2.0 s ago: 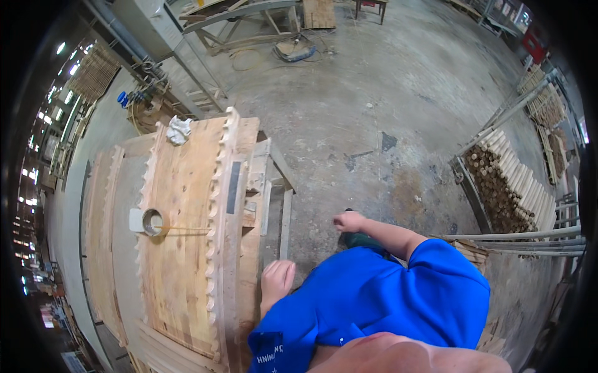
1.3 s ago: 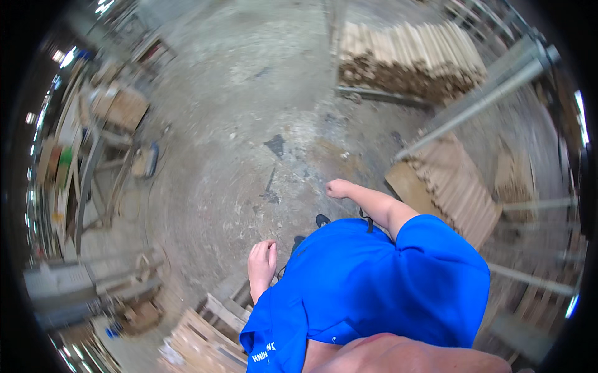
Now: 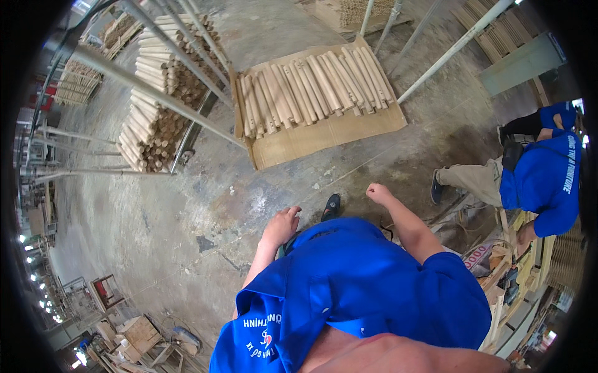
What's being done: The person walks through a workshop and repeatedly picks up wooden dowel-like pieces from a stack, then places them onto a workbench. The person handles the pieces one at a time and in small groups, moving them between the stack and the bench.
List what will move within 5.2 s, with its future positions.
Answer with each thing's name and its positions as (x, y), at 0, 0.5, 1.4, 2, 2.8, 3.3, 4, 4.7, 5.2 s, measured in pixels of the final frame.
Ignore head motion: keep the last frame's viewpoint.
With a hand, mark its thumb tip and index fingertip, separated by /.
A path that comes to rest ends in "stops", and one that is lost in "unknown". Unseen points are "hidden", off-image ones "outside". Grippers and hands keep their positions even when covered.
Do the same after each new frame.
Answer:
left hand: (296, 219)/(298, 210) (304, 170)/(307, 167) (279, 162)/(280, 164) (265, 229)/(265, 224) (188, 268)/(192, 266) (172, 273)/(175, 271) (123, 284)/(126, 283) (114, 286)/(116, 284) (97, 288)/(99, 288)
right hand: (367, 194)/(368, 194) (374, 193)/(376, 194) (355, 93)/(360, 95) (284, 132)/(290, 131) (196, 171)/(199, 167) (141, 208)/(143, 205) (117, 219)/(119, 216) (94, 243)/(96, 241) (93, 241)/(95, 239)

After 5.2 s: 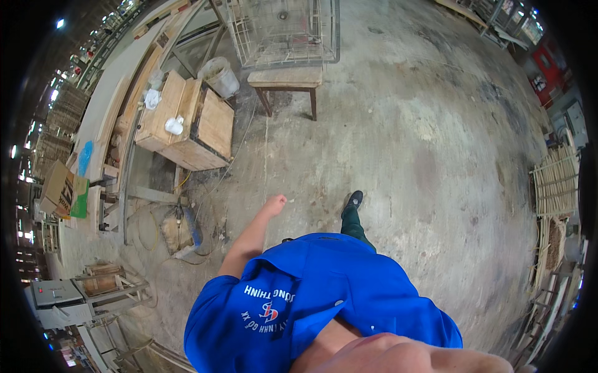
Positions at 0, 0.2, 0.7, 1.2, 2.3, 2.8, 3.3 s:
left hand: (285, 202)/(286, 201) (295, 198)/(294, 199) (302, 165)/(304, 164) (279, 108)/(281, 109) (279, 134)/(280, 136) (279, 134)/(279, 134) (278, 126)/(279, 127)
right hand: (380, 259)/(380, 261) (391, 216)/(394, 218) (392, 110)/(393, 112) (386, 126)/(388, 127) (334, 79)/(336, 82) (348, 84)/(350, 88) (358, 82)/(359, 87)

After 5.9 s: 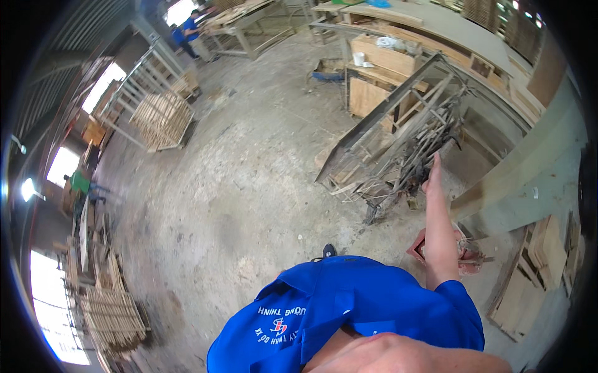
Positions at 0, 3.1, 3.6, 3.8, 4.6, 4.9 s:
large fan in a square metal cage: (397, 138) (393, 137) (405, 148) (412, 135) stops
right hand: (437, 151)/(426, 151) (433, 160)/(440, 164) (440, 170)/(437, 169) (435, 207)/(435, 205) (298, 205)/(299, 209) (285, 173)/(288, 175)

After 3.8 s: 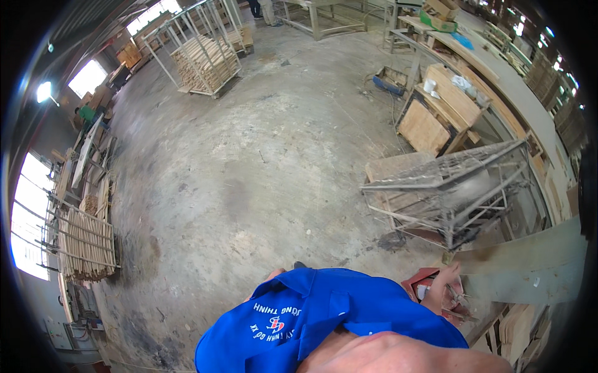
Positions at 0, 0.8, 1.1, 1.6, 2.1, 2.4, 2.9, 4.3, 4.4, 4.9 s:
right hand: (457, 261)/(456, 258) (333, 206)/(332, 211) (330, 168)/(332, 172) (294, 118)/(295, 121) (294, 97)/(296, 99) (299, 69)/(300, 71) (283, 58)/(284, 60) (278, 32)/(279, 34) (278, 32)/(279, 33) (285, 23)/(285, 24)

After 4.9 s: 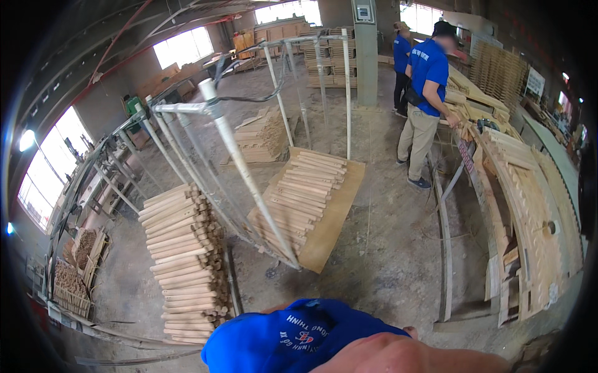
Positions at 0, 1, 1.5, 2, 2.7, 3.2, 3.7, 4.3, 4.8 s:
left hand: (305, 304)/(305, 305) (333, 189)/(334, 190) (320, 218)/(320, 220) (357, 185)/(357, 187) (345, 208)/(344, 210) (324, 198)/(319, 204) (323, 194)/(318, 204) (313, 203)/(320, 202) (318, 196)/(322, 201)
right hand: (402, 327)/(399, 330) (404, 244)/(403, 248) (394, 189)/(395, 192) (371, 166)/(371, 168) (334, 183)/(334, 184) (322, 190)/(324, 187) (320, 192)/(324, 187) (319, 187)/(322, 192) (317, 191)/(319, 191)

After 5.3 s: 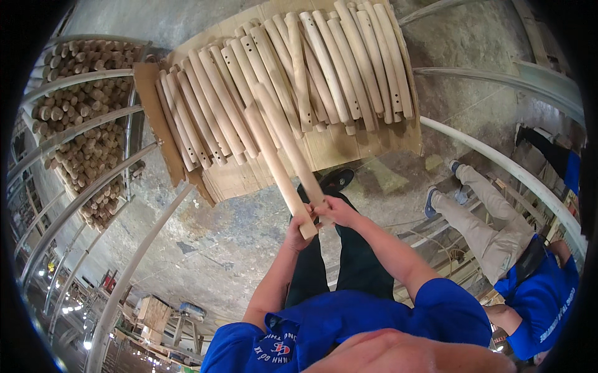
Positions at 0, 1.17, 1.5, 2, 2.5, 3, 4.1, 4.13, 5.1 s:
wooden dowel with drilled holes: (279, 170) (267, 193) (318, 188) (433, 296) outside outside (388, 365) stops
wooden dowel with drilled holes: (290, 145) (279, 197) (298, 197) (437, 305) outside outside (380, 370) stops
left hand: (303, 215)/(311, 208) (289, 245)/(296, 240) (285, 260)/(271, 245) (354, 326)/(374, 309) outside outside outside/(381, 369) outside/(381, 370) (319, 270)/(314, 259)
right hand: (318, 209)/(315, 203) (333, 218)/(325, 223) (365, 240)/(366, 235) (376, 308)/(377, 299) outside/(382, 370) outside outside outside (313, 316)/(316, 313)

